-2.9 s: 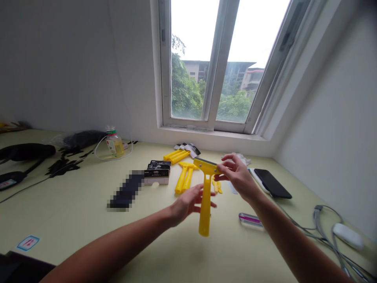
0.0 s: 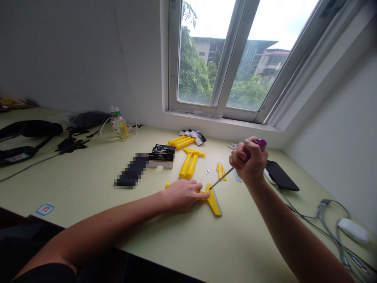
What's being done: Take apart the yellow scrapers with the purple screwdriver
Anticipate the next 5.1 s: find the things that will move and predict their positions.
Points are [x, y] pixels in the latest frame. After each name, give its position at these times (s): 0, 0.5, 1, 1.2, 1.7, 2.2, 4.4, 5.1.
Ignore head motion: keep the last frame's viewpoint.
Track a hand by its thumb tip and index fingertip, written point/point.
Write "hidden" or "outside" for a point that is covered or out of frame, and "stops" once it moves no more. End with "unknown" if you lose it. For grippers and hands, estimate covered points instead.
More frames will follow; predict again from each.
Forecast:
purple screwdriver: [235, 166] [237, 165] [229, 156] [235, 158] [235, 160] [236, 161] hidden [221, 160]
left hand: [198, 201]/[210, 196] [199, 200]/[210, 195] [198, 200]/[210, 195] [198, 200]/[210, 195] [198, 200]/[210, 197] [199, 200]/[211, 196] [217, 190]/[214, 190] [217, 189]/[218, 190]
right hand: [244, 140]/[251, 150] [248, 135]/[248, 147] [225, 140]/[233, 136] [235, 142]/[249, 150] [237, 140]/[244, 144] [241, 146]/[229, 139] unknown

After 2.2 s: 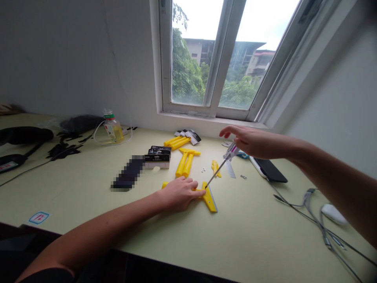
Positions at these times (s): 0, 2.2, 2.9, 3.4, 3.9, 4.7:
purple screwdriver: [227, 157] hidden [212, 156] [219, 158] [227, 156] [226, 164]
left hand: [196, 197]/[206, 193] [212, 187]/[210, 187] [212, 185]/[213, 186] [209, 185]/[215, 187] [201, 184]/[213, 186] [209, 198]/[213, 198]

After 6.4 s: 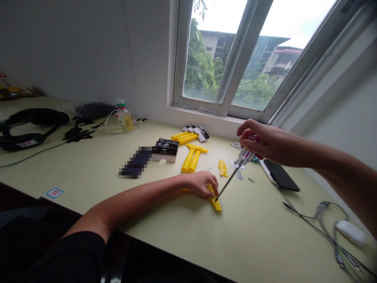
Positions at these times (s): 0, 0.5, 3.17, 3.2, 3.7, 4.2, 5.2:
purple screwdriver: [239, 164] [236, 166] [259, 170] [260, 170] [256, 168] [268, 173] [260, 167]
right hand: [240, 143]/[238, 139] [237, 144]/[240, 140] [245, 153]/[242, 153] [246, 156]/[241, 154] [243, 152]/[241, 147] [247, 153]/[232, 145] [233, 154]/[228, 145]

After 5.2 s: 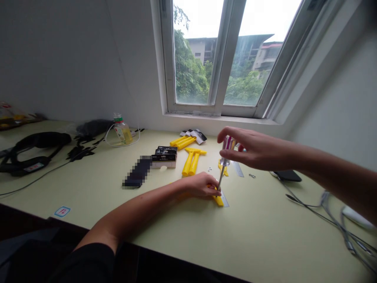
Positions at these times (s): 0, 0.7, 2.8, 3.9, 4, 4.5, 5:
yellow scraper body: [206, 192] [206, 191] [195, 192] [200, 188] [200, 186] [196, 180] [195, 181]
purple screwdriver: [224, 161] [228, 164] [338, 193] [277, 184] stops
left hand: [219, 196]/[218, 196] [220, 199]/[215, 197] [250, 176]/[252, 176] [193, 190]/[196, 187] [193, 189]/[197, 185] [188, 182]/[192, 177] [188, 184]/[193, 179]
right hand: [222, 152]/[217, 145] [229, 152]/[221, 144] [337, 196]/[341, 194] [243, 187]/[241, 186] [227, 182]/[223, 181] [222, 195]/[216, 191] [231, 208]/[221, 184]

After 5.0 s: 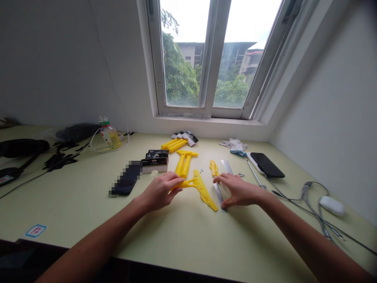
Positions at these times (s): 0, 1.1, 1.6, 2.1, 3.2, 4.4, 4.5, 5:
metal scraper blade: [220, 196] [226, 200] [229, 166] [231, 169] stops
right hand: [224, 209]/[214, 186] [223, 195]/[215, 181] [227, 162]/[223, 153] [213, 163]/[210, 161] [199, 181]/[200, 177] [199, 180]/[197, 181] [203, 175]/[201, 175] [245, 174]/[244, 174]

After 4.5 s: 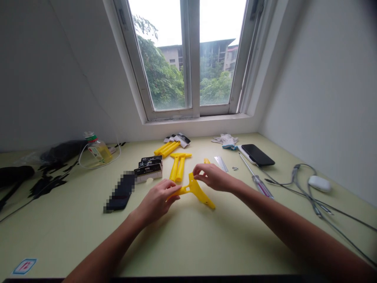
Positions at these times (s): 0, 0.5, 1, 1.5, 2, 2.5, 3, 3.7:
yellow scraper body: [184, 190] [182, 188] [169, 165] [177, 167] stops
yellow blade clamp plate: [209, 203] [209, 203] [209, 203] [200, 194] [217, 165] [210, 167] stops
left hand: [177, 196]/[183, 189] [177, 194]/[181, 186] [174, 165]/[173, 157] [183, 160]/[180, 156] [184, 159]/[179, 156] [200, 194]/[202, 192] [196, 189]/[199, 190] [195, 171]/[194, 170]
right hand: [196, 175]/[195, 176] [238, 167]/[238, 167] [224, 166]/[222, 168] [202, 198]/[202, 195] [211, 160]/[210, 155] [207, 160]/[208, 160] [213, 182]/[212, 183] [202, 175]/[198, 176]

